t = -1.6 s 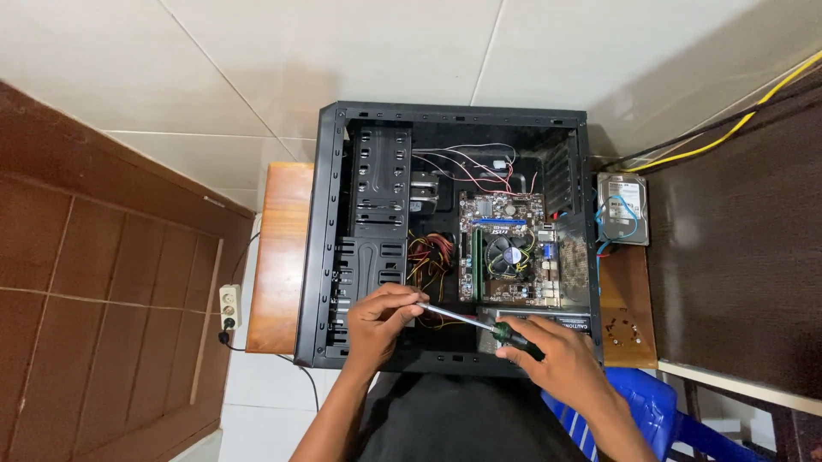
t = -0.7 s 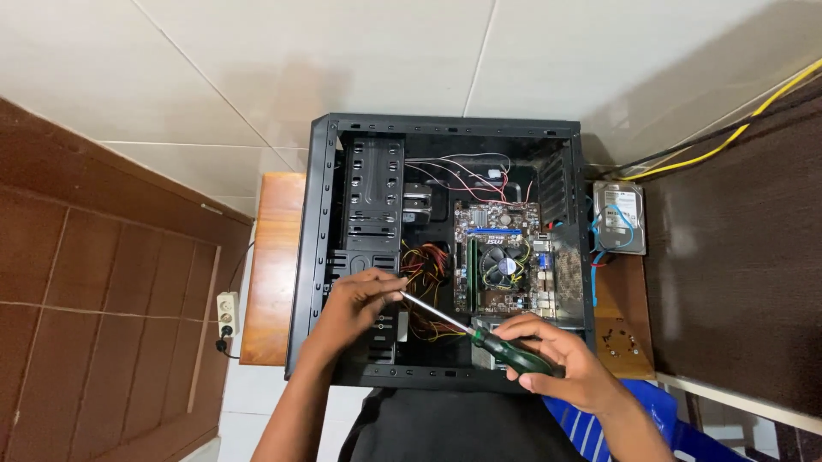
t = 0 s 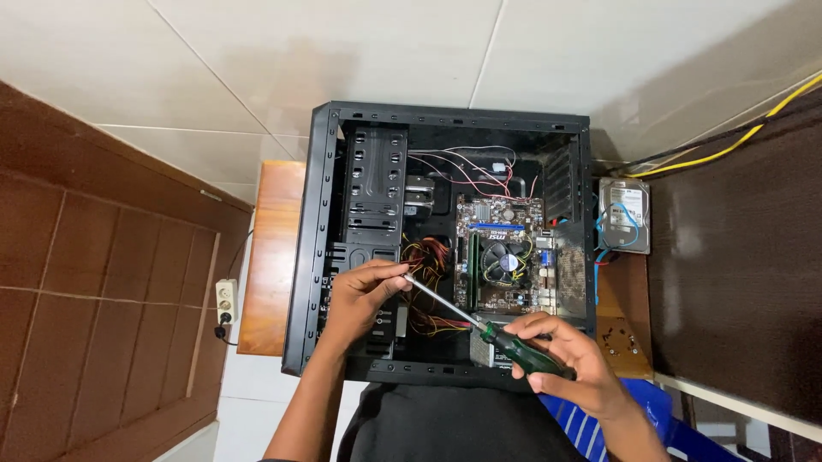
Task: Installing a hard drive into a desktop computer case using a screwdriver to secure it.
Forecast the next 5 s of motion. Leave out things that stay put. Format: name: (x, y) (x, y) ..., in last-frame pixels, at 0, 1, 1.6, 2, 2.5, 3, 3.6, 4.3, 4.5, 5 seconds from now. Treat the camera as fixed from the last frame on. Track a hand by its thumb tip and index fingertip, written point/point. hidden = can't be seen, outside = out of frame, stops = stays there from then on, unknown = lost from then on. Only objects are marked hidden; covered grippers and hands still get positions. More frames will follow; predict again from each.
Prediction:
green-handled screwdriver: (491, 332) (496, 324) (495, 303) (482, 247) (391, 169) (377, 151) (377, 144) (373, 145) (372, 142) (374, 132)
left hand: (405, 283)/(408, 268) (403, 292)/(410, 279) (394, 285)/(404, 274) (381, 246)/(387, 244) (356, 178)/(358, 168) (354, 180)/(356, 176) (362, 175)/(363, 165) (353, 177)/(355, 168) (351, 178)/(354, 166) (354, 176)/(348, 172)
right hand: (531, 376)/(522, 341) (571, 370)/(550, 329) (589, 301)/(553, 303) (545, 259)/(526, 228) (392, 191)/(396, 149) (386, 167)/(384, 134) (369, 158)/(373, 132) (368, 157)/(371, 136) (365, 151)/(368, 131) (367, 130)/(373, 113)

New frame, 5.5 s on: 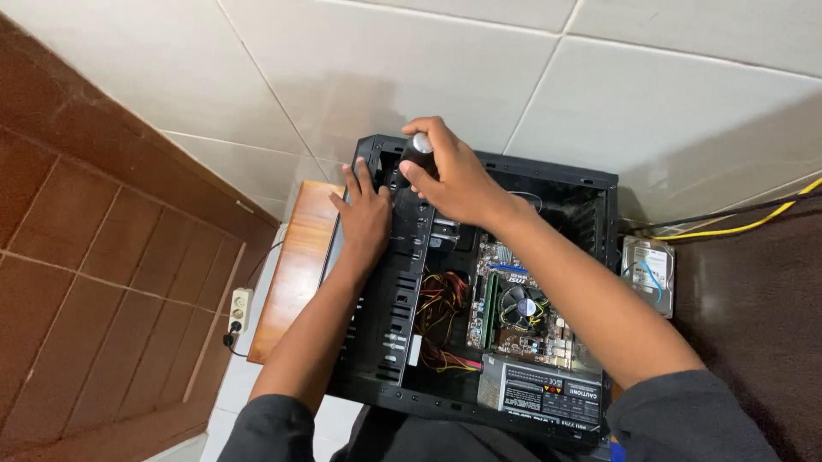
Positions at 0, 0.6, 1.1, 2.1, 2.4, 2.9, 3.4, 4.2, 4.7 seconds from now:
green-handled screwdriver: (411, 159) (407, 163) (376, 149) (393, 143) (398, 150) (402, 157) (395, 152) stops
right hand: (408, 162)/(406, 136) (398, 175)/(391, 149) (391, 141)/(364, 114) (378, 146)/(392, 114) (407, 132)/(383, 106) (386, 151)/(400, 123) (402, 142)/(378, 115) (393, 141)/(378, 122) (390, 135)/(377, 117)

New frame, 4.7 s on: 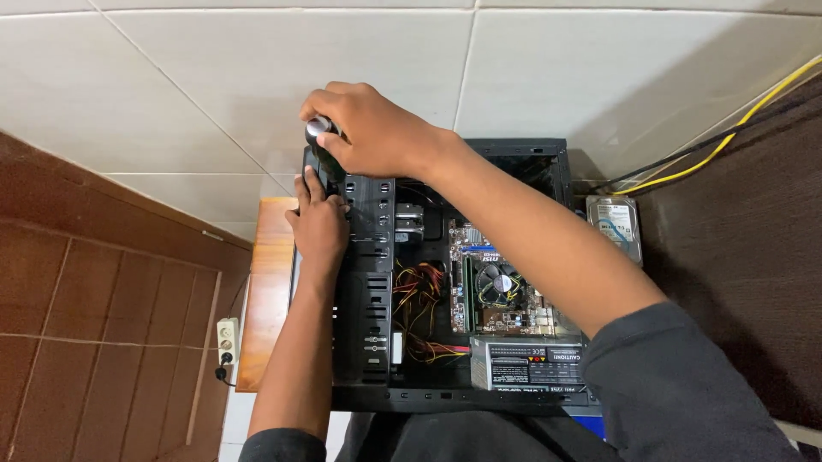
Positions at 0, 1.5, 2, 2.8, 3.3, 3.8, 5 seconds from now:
right hand: (323, 138)/(305, 122) (323, 150)/(309, 127) (332, 143)/(309, 129) (332, 150)/(310, 144) (321, 150)/(315, 120) (332, 139)/(309, 128) (328, 150)/(306, 132)

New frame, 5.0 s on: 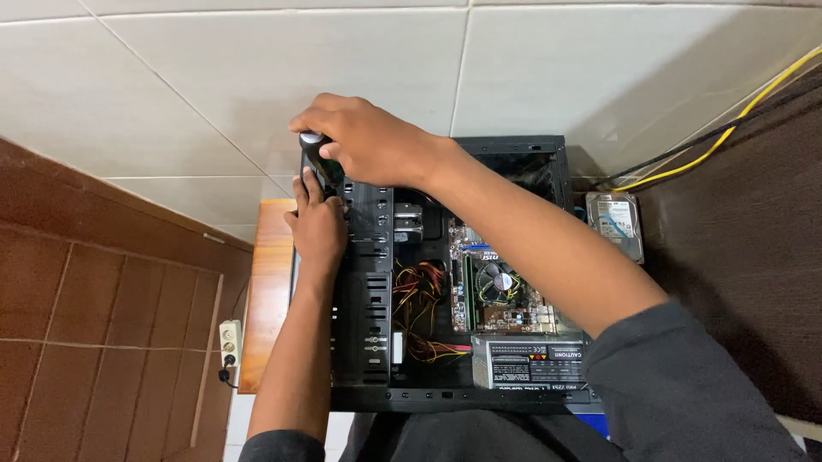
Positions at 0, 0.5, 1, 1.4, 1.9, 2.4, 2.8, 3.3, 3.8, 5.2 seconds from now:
right hand: (324, 151)/(301, 134) (306, 162)/(296, 132) (326, 152)/(297, 129) (307, 162)/(313, 131) (339, 138)/(289, 131) (305, 153)/(305, 125) (320, 146)/(293, 125) (300, 159)/(307, 133) (317, 146)/(291, 120) (305, 156)/(310, 127)

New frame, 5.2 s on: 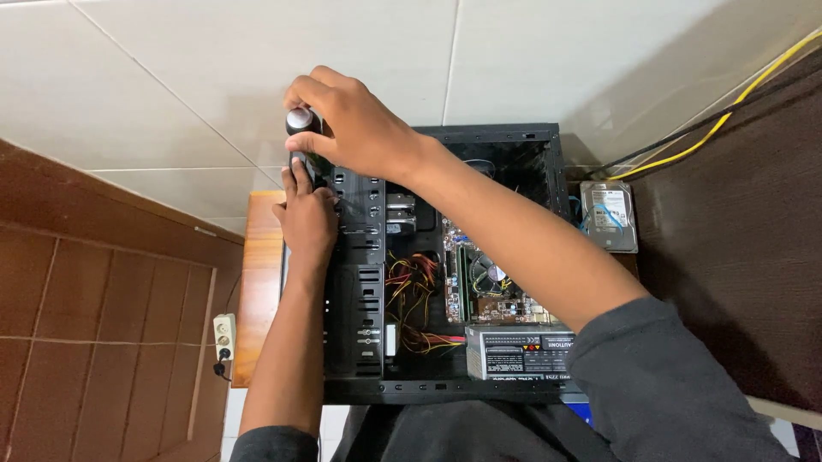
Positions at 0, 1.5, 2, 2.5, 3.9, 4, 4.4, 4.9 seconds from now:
right hand: (290, 145)/(294, 115) (310, 136)/(280, 110) (297, 150)/(298, 121) (307, 149)/(274, 125) (305, 138)/(277, 112) (303, 139)/(279, 113) (300, 143)/(290, 113) (317, 129)/(279, 110)

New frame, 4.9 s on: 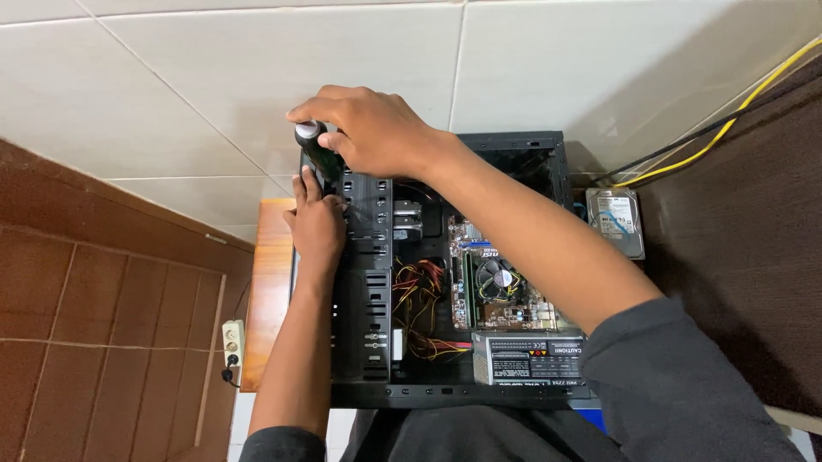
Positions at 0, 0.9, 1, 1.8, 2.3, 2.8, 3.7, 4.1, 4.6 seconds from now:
green-handled screwdriver: (320, 157) (321, 155) (322, 154) (316, 157) (316, 158) (315, 157) (316, 158) (319, 158) (415, 137)
right hand: (327, 136)/(291, 119) (311, 148)/(307, 117) (309, 143)/(301, 127) (305, 147)/(285, 123) (311, 138)/(284, 121) (300, 145)/(289, 122) (306, 147)/(287, 125) (305, 146)/(297, 124) (493, 143)/(508, 127)

